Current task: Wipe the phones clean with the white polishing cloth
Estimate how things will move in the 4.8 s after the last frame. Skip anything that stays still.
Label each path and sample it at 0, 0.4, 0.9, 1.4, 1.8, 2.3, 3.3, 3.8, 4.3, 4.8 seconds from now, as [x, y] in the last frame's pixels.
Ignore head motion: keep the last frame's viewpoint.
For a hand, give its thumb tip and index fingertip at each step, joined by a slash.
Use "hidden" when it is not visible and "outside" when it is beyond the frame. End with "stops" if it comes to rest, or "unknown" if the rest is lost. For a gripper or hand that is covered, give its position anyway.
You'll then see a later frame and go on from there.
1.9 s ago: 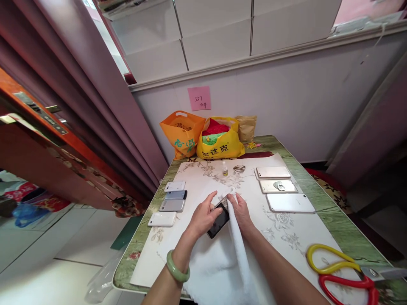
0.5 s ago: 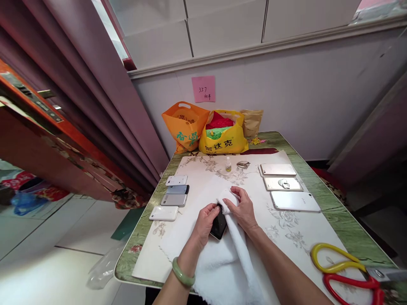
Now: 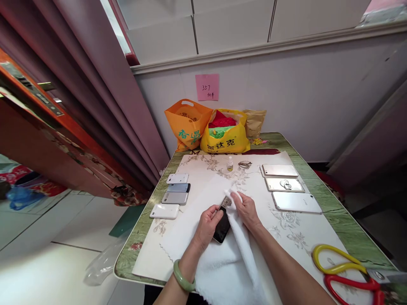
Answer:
black and silver keypad phone: [223, 219] [223, 219] [221, 221] [223, 217] [221, 216] [219, 216] [222, 222] [219, 212] [221, 213] [221, 217]
white polishing cloth: [230, 258] [229, 259] [230, 258] [230, 258] [231, 258] [231, 258] [231, 259] [236, 251] [235, 251] [232, 257]
left hand: [225, 211]/[225, 213] [225, 211]/[227, 213] [222, 208]/[222, 212] [222, 209]/[224, 211] [219, 207]/[222, 209] [218, 208]/[221, 208] [224, 212]/[225, 214] [215, 206]/[217, 208] [218, 208]/[220, 207] [221, 212]/[222, 210]
right hand: [233, 194]/[232, 202] [231, 195]/[230, 203] [225, 203]/[225, 197] [231, 196]/[228, 199] [230, 197]/[228, 197] [226, 202]/[226, 197] [225, 202]/[230, 203] [253, 189]/[245, 196] [249, 190]/[241, 194] [230, 199]/[232, 203]

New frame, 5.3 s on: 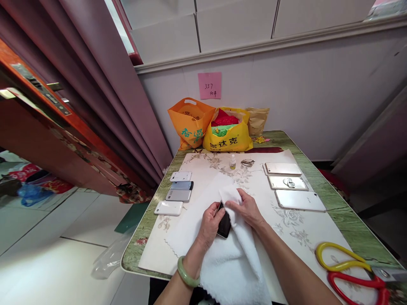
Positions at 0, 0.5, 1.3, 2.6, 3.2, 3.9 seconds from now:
black and silver keypad phone: [224, 217] [226, 219] [222, 196] [215, 200] stops
left hand: [225, 209]/[227, 207] [228, 212]/[229, 210] [214, 201]/[216, 197] [214, 202]/[210, 193] [219, 206]/[211, 191] [219, 204]/[216, 197]
right hand: [229, 200]/[233, 200] [232, 196]/[235, 201] [235, 193]/[237, 193] [250, 187]/[239, 192] [221, 211]/[229, 201] [227, 201]/[232, 208]

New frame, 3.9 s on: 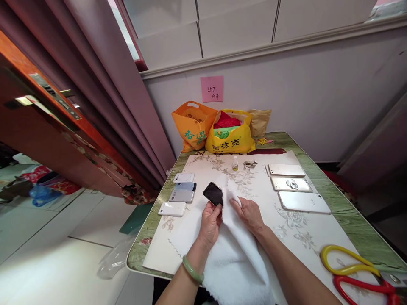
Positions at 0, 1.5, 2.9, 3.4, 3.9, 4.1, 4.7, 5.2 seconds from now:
black and silver keypad phone: [217, 198] [218, 202] [231, 199] [227, 190] [221, 191] stops
white polishing cloth: [234, 251] [240, 245] [241, 243] [233, 239] [231, 234] stops
left hand: [222, 205]/[219, 198] [214, 202]/[215, 199] [228, 196]/[229, 196] [231, 197]/[231, 195] [225, 196]/[227, 189] [223, 193]/[225, 189] stops
right hand: [230, 202]/[235, 209] [257, 184]/[247, 192] [273, 210]/[277, 217] [249, 220]/[245, 214] [228, 204]/[234, 196] [235, 198]/[235, 201] [229, 204]/[235, 199] [235, 199]/[237, 204]

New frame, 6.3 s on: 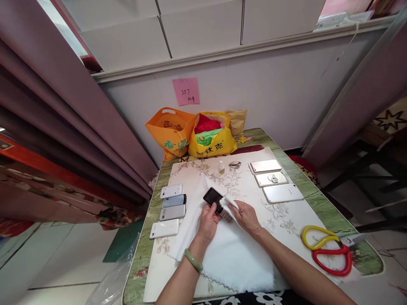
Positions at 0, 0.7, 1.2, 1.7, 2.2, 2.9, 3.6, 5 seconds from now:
black and silver keypad phone: [217, 203] [217, 203] [220, 205] [227, 218] [222, 209] [224, 212] [230, 204] hidden
left hand: [217, 203]/[217, 199] [217, 203]/[217, 199] [216, 203]/[218, 199] [221, 206]/[228, 206] [216, 204]/[222, 204] [219, 205]/[225, 208] [226, 213]/[228, 207] unknown
right hand: [231, 206]/[232, 211] [230, 207]/[231, 210] [234, 201]/[237, 211] [235, 195]/[231, 203] [228, 208]/[233, 216] [229, 206]/[231, 212] unknown

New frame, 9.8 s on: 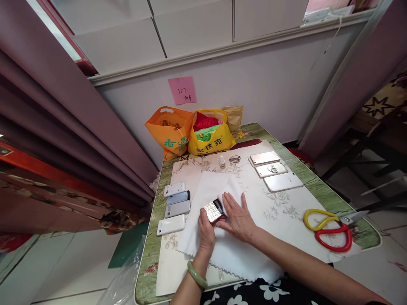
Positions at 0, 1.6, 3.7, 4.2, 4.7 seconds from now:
right hand: [216, 224]/[220, 197] [215, 229]/[214, 203] [207, 218]/[204, 201] [220, 209]/[221, 194] [202, 223]/[202, 203]

